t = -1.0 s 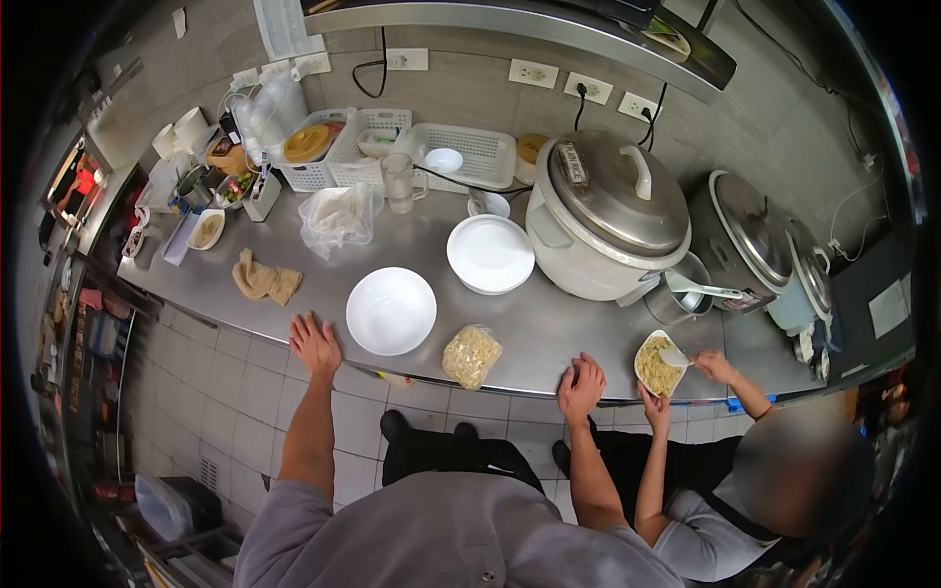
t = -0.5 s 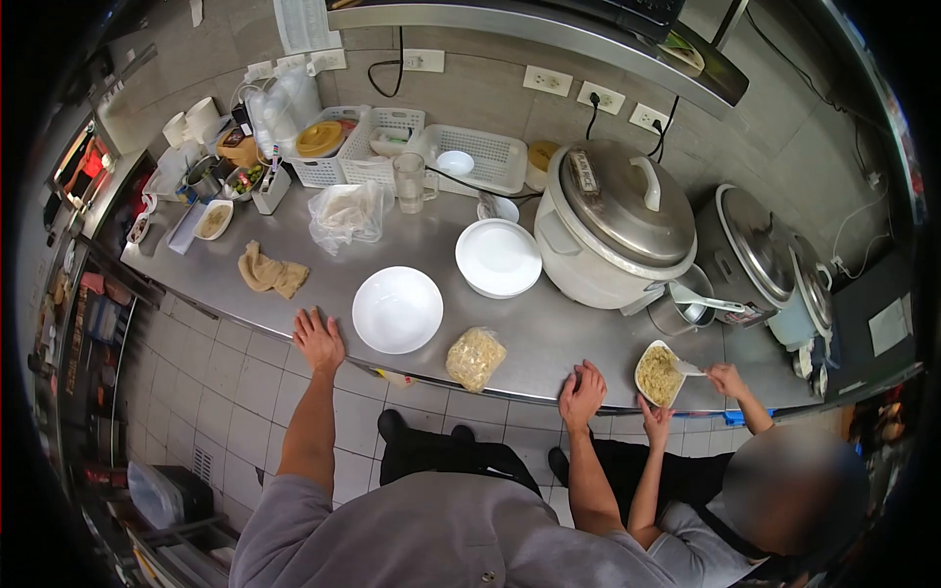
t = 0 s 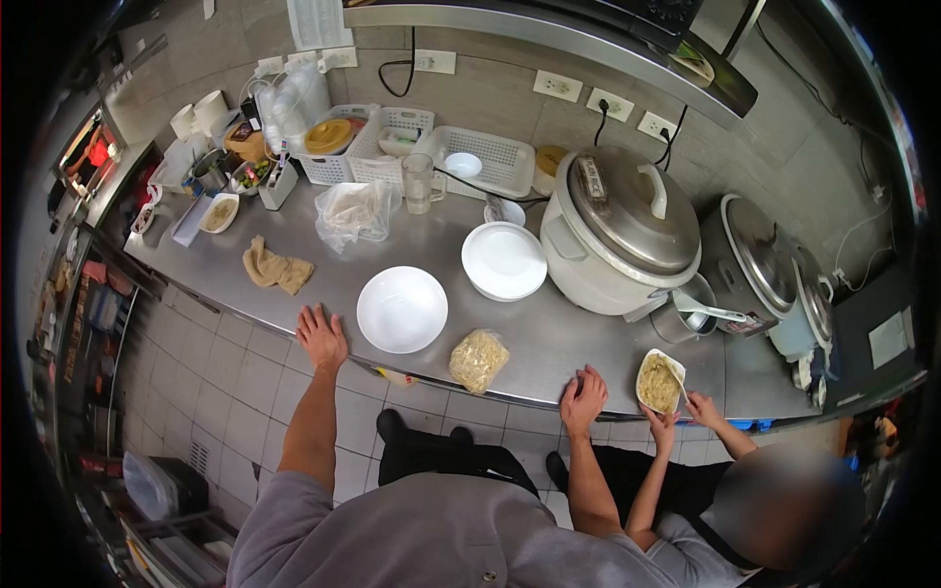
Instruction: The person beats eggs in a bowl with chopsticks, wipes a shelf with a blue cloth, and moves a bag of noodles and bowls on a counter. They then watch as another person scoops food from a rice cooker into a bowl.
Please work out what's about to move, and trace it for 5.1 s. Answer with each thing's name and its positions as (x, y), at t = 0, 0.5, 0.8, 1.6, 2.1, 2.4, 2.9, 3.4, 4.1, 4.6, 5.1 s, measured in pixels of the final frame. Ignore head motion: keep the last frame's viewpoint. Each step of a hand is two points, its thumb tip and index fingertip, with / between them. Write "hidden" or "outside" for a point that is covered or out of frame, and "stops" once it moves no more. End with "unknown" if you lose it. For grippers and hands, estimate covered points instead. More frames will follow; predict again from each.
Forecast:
right hand: (576, 381)/(582, 374) (575, 382)/(581, 374) (575, 382)/(581, 374) (575, 381)/(581, 374) (574, 382)/(580, 374) (589, 375)/(598, 369) (606, 364)/(627, 365) stops

